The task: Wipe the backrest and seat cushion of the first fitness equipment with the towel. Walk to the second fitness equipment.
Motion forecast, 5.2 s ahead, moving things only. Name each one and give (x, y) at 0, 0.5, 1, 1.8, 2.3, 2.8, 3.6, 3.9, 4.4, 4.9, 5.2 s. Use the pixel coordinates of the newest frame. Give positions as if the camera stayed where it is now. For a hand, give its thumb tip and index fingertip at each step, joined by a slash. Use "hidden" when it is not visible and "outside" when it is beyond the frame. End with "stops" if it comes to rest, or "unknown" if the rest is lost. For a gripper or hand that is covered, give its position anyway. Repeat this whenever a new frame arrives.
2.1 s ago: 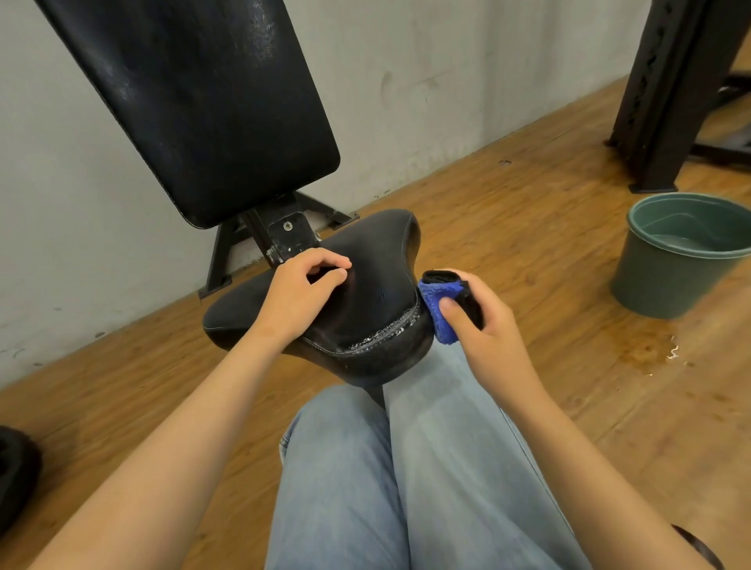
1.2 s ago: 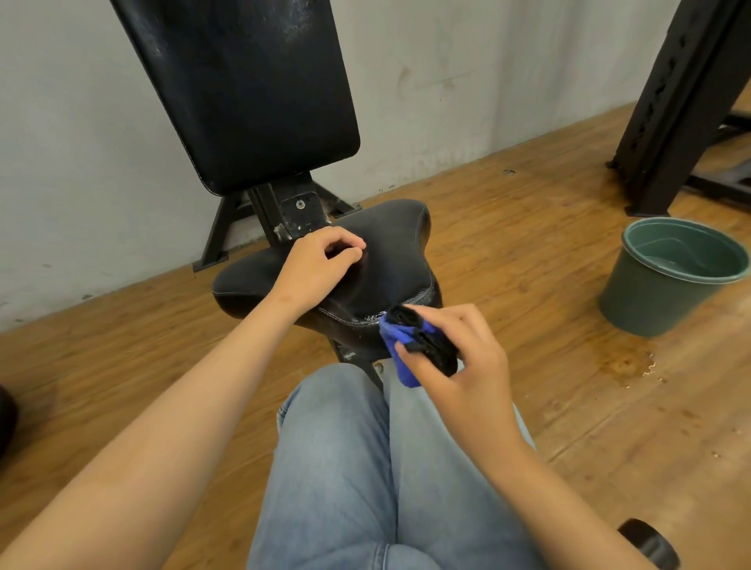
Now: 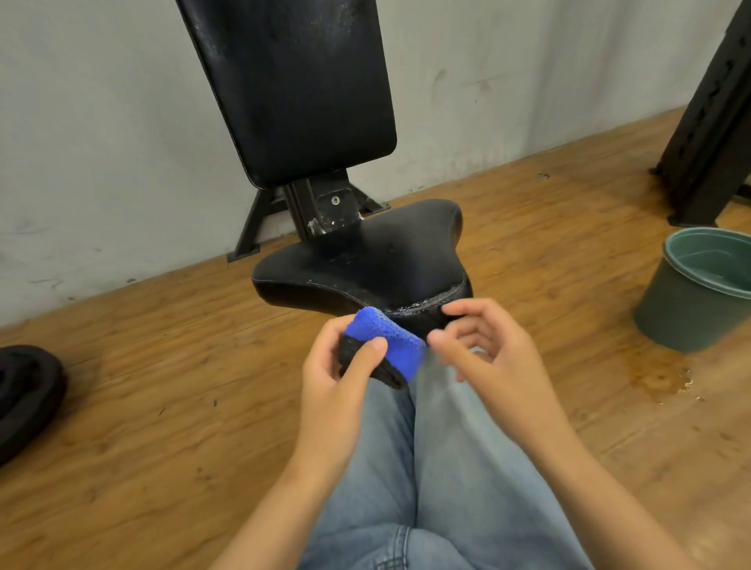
folded blue and black towel: (383, 348) (429, 333) (373, 339) (346, 337) (281, 312) (240, 292) (364, 275) (379, 278) (367, 175) (421, 139) (459, 89)
left hand: (386, 343)/(384, 335) (454, 328)/(415, 323) (383, 331)/(367, 315) (353, 331)/(344, 308) (288, 306)/(277, 286) (248, 288)/(238, 268) (383, 279)/(374, 268) (398, 291)/(404, 267) (383, 179)/(374, 158) (432, 139)/(423, 126) (473, 91)/(462, 78)
right hand: (428, 337)/(440, 313) (460, 279)/(433, 271) (463, 283)/(436, 271) (430, 274)/(415, 278) (434, 278)/(416, 277) (435, 277)/(417, 276) (432, 278)/(419, 274) (451, 257)/(437, 255) (461, 182)/(457, 173) (460, 165)/(464, 150) (507, 133)/(513, 122)

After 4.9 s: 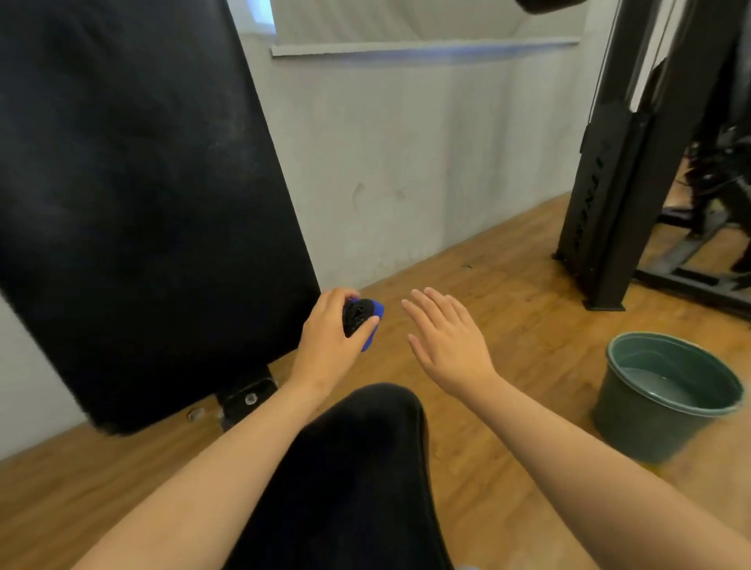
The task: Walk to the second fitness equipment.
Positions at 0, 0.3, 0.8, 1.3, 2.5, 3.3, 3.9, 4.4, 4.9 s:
folded blue and black towel: (363, 319) (400, 258) (638, 85) outside outside outside outside outside outside
left hand: (376, 318)/(362, 302) (416, 260)/(401, 246) (665, 79)/(611, 49) outside outside outside outside outside outside
right hand: (412, 338)/(412, 312) (460, 297)/(461, 279) outside outside outside outside outside outside outside

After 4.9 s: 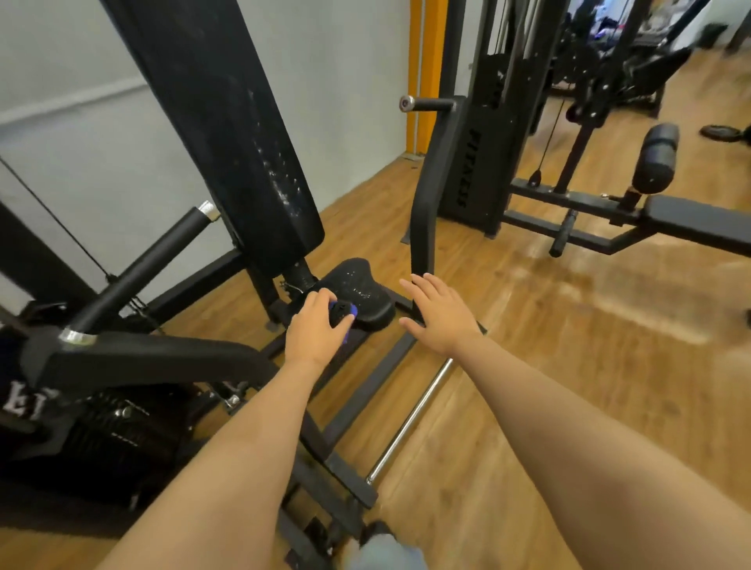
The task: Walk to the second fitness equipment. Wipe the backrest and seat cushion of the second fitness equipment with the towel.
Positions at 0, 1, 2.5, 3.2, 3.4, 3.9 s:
folded blue and black towel: (343, 315) (321, 143) outside outside outside outside
left hand: (353, 314)/(340, 306) (323, 137)/(308, 137) outside outside outside outside
right hand: (400, 315)/(403, 273) (336, 134)/(331, 132) outside outside outside outside

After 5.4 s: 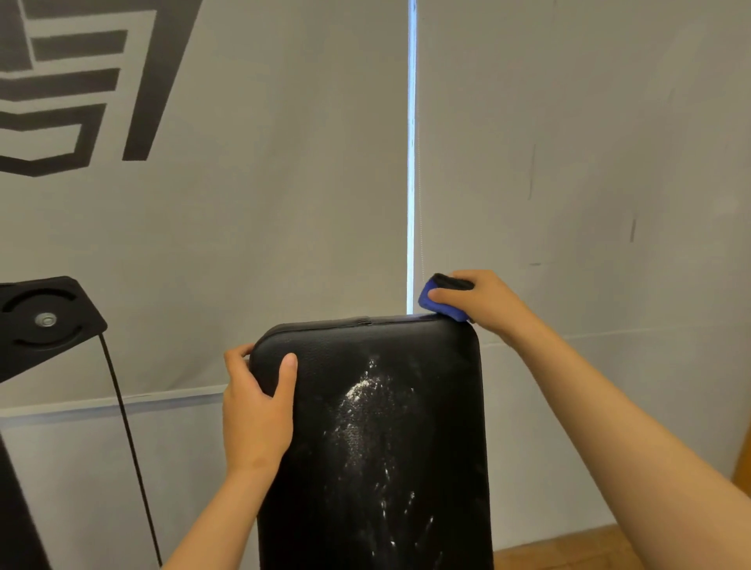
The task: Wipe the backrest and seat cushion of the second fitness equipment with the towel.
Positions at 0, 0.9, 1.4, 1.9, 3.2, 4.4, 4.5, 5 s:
folded blue and black towel: (445, 296) (491, 350) (482, 360) (481, 335) (498, 415) (484, 494) (488, 523) (503, 499)
left hand: (286, 353)/(262, 344) (329, 338)/(311, 317) (403, 304)/(392, 319) (401, 306)/(393, 322) stops
right hand: (429, 292)/(439, 300) (481, 334)/(483, 337) (473, 344)/(478, 344) (481, 320)/(472, 329) (490, 399)/(492, 406) (473, 475)/(469, 482) (475, 506)/(471, 514) (493, 479)/(495, 486)

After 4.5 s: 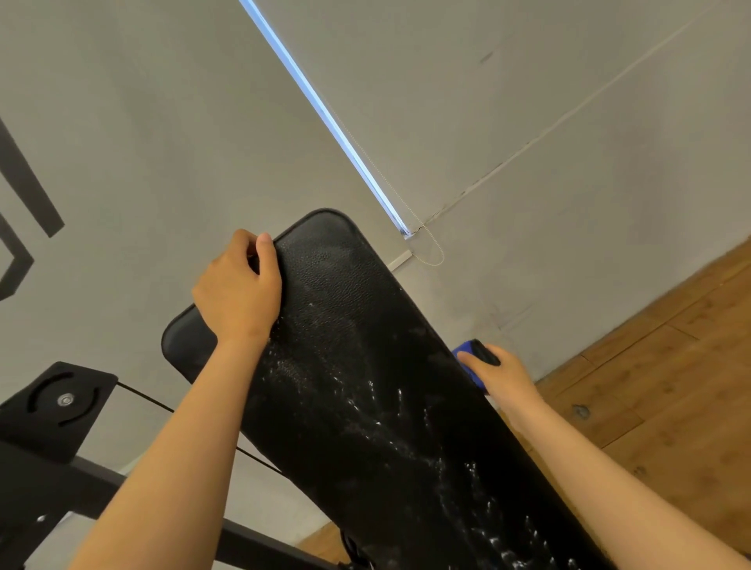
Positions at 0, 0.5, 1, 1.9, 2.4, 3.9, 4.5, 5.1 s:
folded blue and black towel: (475, 361) (463, 341) (507, 398) (494, 382) (538, 443) (477, 352) (530, 432) (547, 458)
left hand: (254, 235)/(256, 258) (256, 235)/(257, 258) (254, 235)/(256, 258) (254, 235)/(257, 257) (254, 234)/(257, 256) (299, 242)/(287, 225) (498, 371)/(469, 378) (533, 408)/(481, 402)
right hand: (457, 354)/(459, 360) (448, 329)/(452, 333) (489, 389)/(491, 396) (478, 374)/(480, 376) (520, 437)/(521, 444) (464, 345)/(467, 340) (516, 425)/(516, 429) (535, 451)/(533, 449)

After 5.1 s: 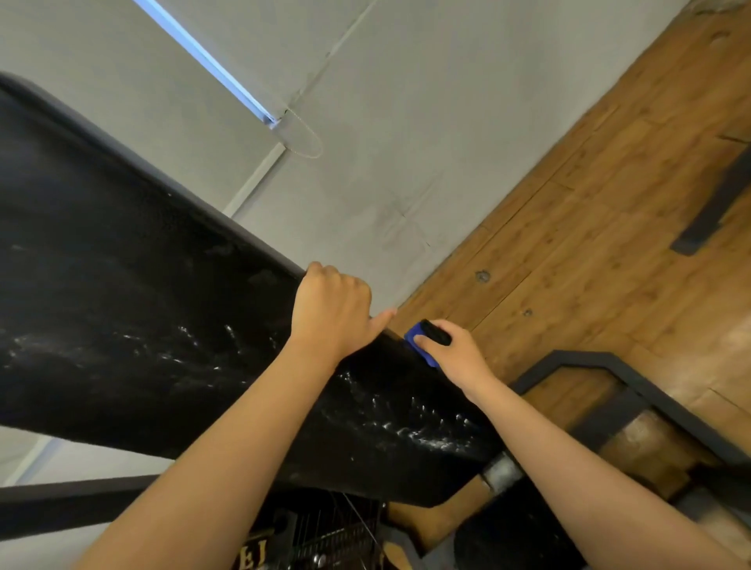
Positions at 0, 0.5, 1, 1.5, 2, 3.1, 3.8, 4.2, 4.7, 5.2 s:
folded blue and black towel: (427, 341) (479, 379) (478, 377) (488, 390) (505, 402) (463, 369) (343, 316) outside outside outside
left hand: (398, 302)/(342, 310) (395, 295)/(343, 310) (403, 308)/(346, 312) (404, 305)/(346, 310) (400, 300)/(345, 309) (407, 306)/(354, 309) (346, 353)/(302, 277) (44, 369)/outside outside outside
right hand: (415, 338)/(415, 336) (470, 379)/(472, 376) (468, 375)/(467, 370) (487, 391)/(482, 378) (502, 403)/(500, 392) (461, 369)/(459, 358) (330, 320)/(315, 288) outside outside outside

